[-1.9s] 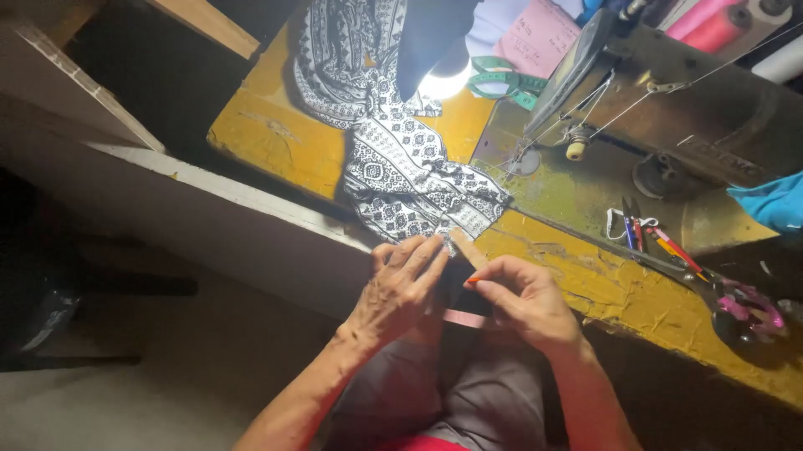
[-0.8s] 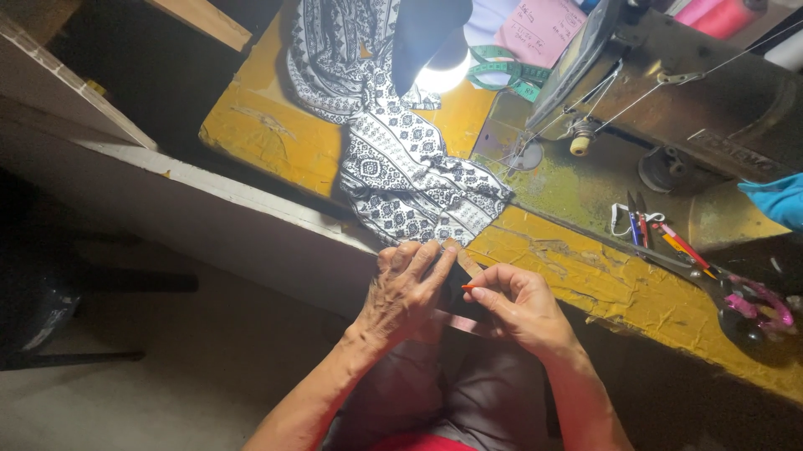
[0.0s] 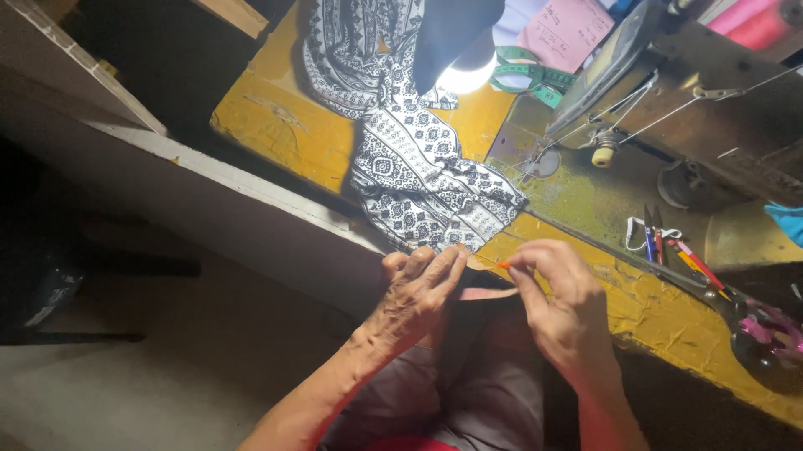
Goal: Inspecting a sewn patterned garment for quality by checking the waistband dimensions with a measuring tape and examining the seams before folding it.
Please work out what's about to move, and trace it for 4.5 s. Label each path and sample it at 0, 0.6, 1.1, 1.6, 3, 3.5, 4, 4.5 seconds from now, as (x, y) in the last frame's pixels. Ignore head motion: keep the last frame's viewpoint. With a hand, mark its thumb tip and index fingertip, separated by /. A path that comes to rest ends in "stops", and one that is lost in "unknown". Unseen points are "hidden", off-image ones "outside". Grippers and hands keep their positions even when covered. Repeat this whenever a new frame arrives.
black-and-white patterned garment: (404, 144) (404, 141) (405, 136) (398, 131) (393, 132) (353, 152) (382, 156) (396, 112)
pink measuring tape: (489, 293) (475, 279) (476, 279) (478, 278) (483, 284) (509, 299) (488, 288) (499, 261)
small red-orange marking chalk: (503, 266) (462, 238) (455, 236) (477, 334) (469, 233) (470, 302) (488, 240) (501, 204)
left hand: (438, 271)/(464, 253) (440, 272)/(465, 253) (439, 268)/(460, 255) (445, 277)/(463, 255) (317, 205)/(336, 182) (468, 144)/(470, 133) (444, 212)/(440, 192) (449, 176)/(467, 159)
right hand: (513, 270)/(510, 265) (472, 231)/(469, 238) (464, 233)/(471, 241) (486, 333)/(482, 337) (486, 244)/(475, 237) (473, 311)/(473, 303) (496, 247)/(494, 236) (510, 208)/(504, 201)

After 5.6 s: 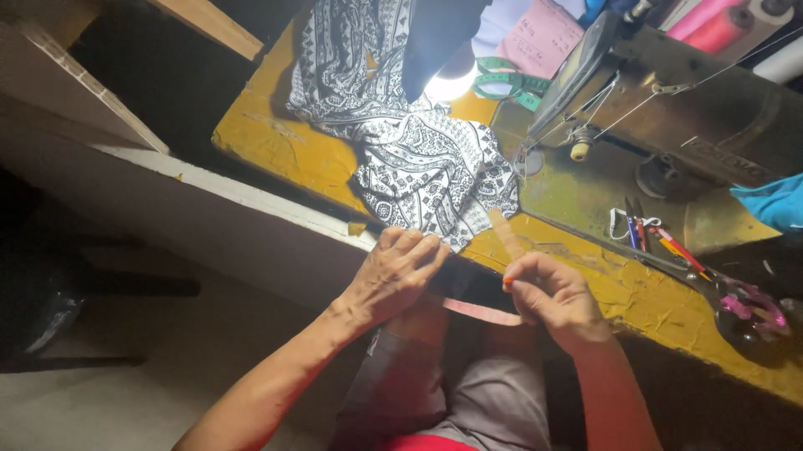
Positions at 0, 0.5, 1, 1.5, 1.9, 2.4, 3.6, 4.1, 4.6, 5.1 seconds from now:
pink measuring tape: (489, 314) (461, 328) (462, 328) (462, 325) (465, 319) (456, 282) (486, 320) (456, 246) (437, 305) (507, 276)
small red-orange marking chalk: (507, 283) (458, 292) (461, 298) (462, 297) (469, 303) (438, 241) (493, 334) (434, 254) (418, 348) (509, 233)
left hand: (431, 263)/(444, 254) (422, 261)/(439, 254) (447, 297)/(455, 242) (426, 260)/(457, 245) (425, 257)/(448, 245) (442, 276)/(446, 248) (463, 226)/(447, 206) (417, 161)/(421, 156) (491, 182)/(503, 177) (466, 230)/(469, 188)
right hand: (513, 284)/(506, 277) (463, 295)/(460, 293) (464, 300)/(462, 300) (465, 300)/(462, 299) (481, 302)/(475, 301) (449, 234)/(444, 239) (493, 335)/(491, 331) (444, 256)/(441, 253) (430, 348)/(422, 345) (516, 240)/(511, 228)

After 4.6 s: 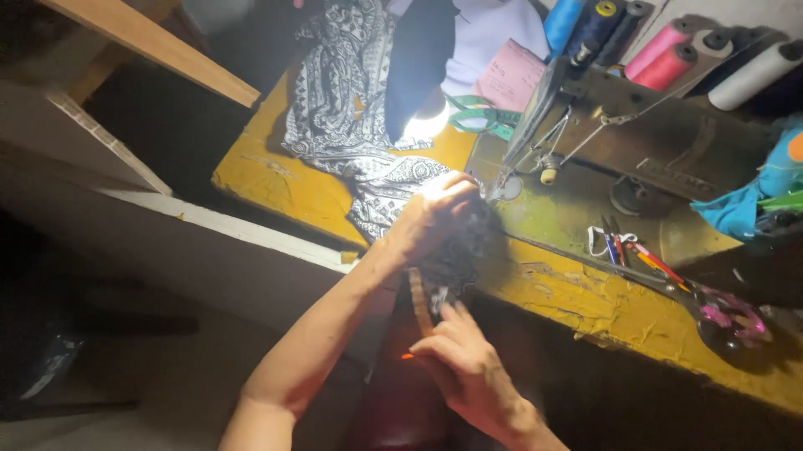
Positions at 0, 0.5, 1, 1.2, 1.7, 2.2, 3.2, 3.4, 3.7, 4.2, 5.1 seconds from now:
pink measuring tape: (424, 316) (490, 287) (483, 276) (462, 274) (476, 317) (456, 345) (457, 345) (459, 339) (453, 299) (451, 297) (462, 289)
small red-orange marking chalk: (408, 357) (488, 246) (482, 236) (467, 239) (513, 296) (459, 319) (464, 323) (472, 325) (472, 268) (535, 285) (651, 316)
left hand: (469, 201)/(480, 196) (450, 247)/(450, 208) (446, 268)/(444, 255) (422, 261)/(424, 241) (417, 274)/(432, 264) (415, 283)/(436, 268) (419, 282)/(443, 267) (413, 281)/(440, 264) (442, 294)/(441, 262) (419, 282)/(444, 261) (455, 275)/(458, 262)
right hand: (419, 356)/(412, 354) (495, 253)/(490, 242) (484, 242)/(481, 234) (472, 242)/(468, 236) (507, 300)/(503, 290) (460, 317)/(456, 315) (465, 321)/(460, 319) (475, 322)/(469, 322) (474, 267)/(470, 267) (437, 246)/(439, 253) (671, 322)/(668, 319)

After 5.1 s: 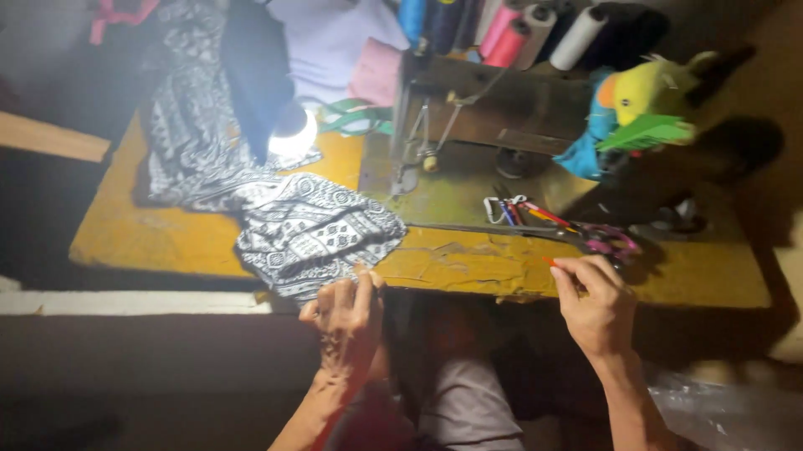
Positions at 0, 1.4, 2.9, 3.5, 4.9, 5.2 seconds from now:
black-and-white patterned garment: (257, 194) (268, 191) (262, 195) (270, 209) (254, 211) (255, 213)
pink measuring tape: (374, 294) (728, 401) (648, 270) stops
small red-orange marking chalk: (550, 263) (540, 206) stops
left hand: (364, 283)/(364, 269) (435, 443)/(418, 396) (385, 185)/(384, 204) (352, 251)/(329, 235) (294, 275)/(275, 234) (260, 263)/(265, 257)
right hand: (558, 266)/(555, 265) outside (452, 246)/(451, 241) (438, 246)/(438, 243) (347, 259)/(345, 235) (332, 274)/(334, 249)

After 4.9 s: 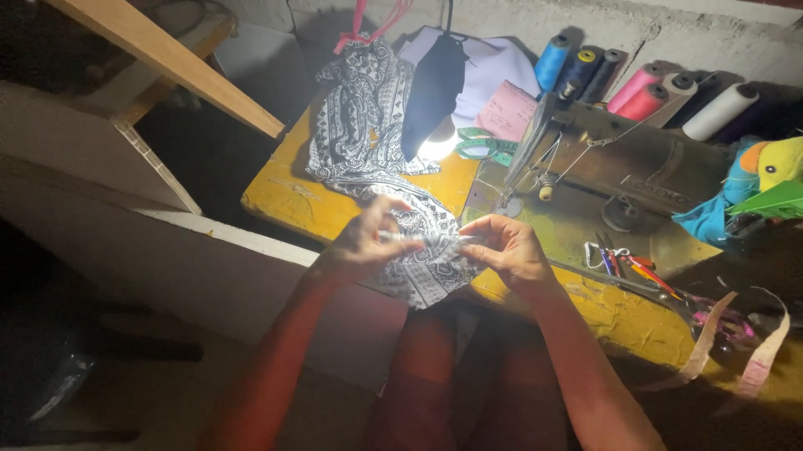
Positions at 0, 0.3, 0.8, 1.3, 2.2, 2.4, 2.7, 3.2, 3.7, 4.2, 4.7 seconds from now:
black-and-white patterned garment: (389, 194) (390, 196) (366, 247) (377, 235) (374, 228) (372, 229) (372, 225) (374, 226) (369, 230) (371, 225) (372, 218)
left hand: (419, 245)/(410, 212) (398, 228)/(402, 224) (389, 212)/(391, 204) (465, 207)/(467, 200) (481, 175)/(481, 175) (465, 196)/(471, 194) (486, 194)/(488, 193) (480, 197)/(477, 195) (457, 222)/(449, 213) (462, 191)/(452, 192) (474, 198)/(457, 190)
right hand: (458, 248)/(460, 230) (441, 258)/(448, 238) (470, 322)/(449, 298) (512, 281)/(513, 272) (492, 248)/(495, 242) (491, 248)/(495, 243) (492, 248)/(496, 243) (492, 246)/(496, 244) (492, 249)/(497, 243) (470, 223)/(470, 225) (479, 211)/(475, 215)

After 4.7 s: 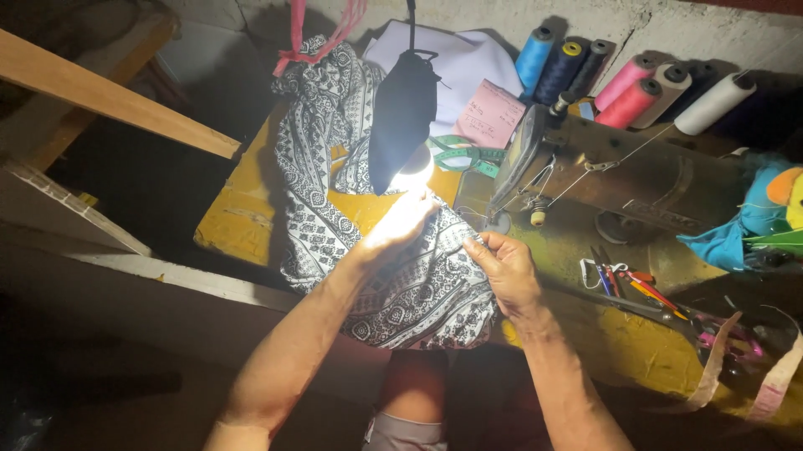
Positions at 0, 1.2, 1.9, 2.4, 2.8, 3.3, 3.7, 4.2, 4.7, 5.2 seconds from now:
left hand: (458, 231)/(439, 218) (454, 248)/(440, 227) (449, 248)/(438, 231) (449, 250)/(434, 231) (458, 249)/(458, 224) (432, 223)/(426, 235) (446, 256)/(442, 245) (442, 263)/(442, 250) (460, 222)/(463, 204) (451, 255)/(449, 259)
right hand: (464, 239)/(460, 242) (456, 243)/(464, 236) (457, 256)/(452, 247) (477, 244)/(464, 236) (452, 261)/(456, 262) (459, 263)/(464, 261) (455, 265)/(459, 262) (458, 267)/(462, 262) (496, 248)/(500, 245) (494, 248)/(495, 245)

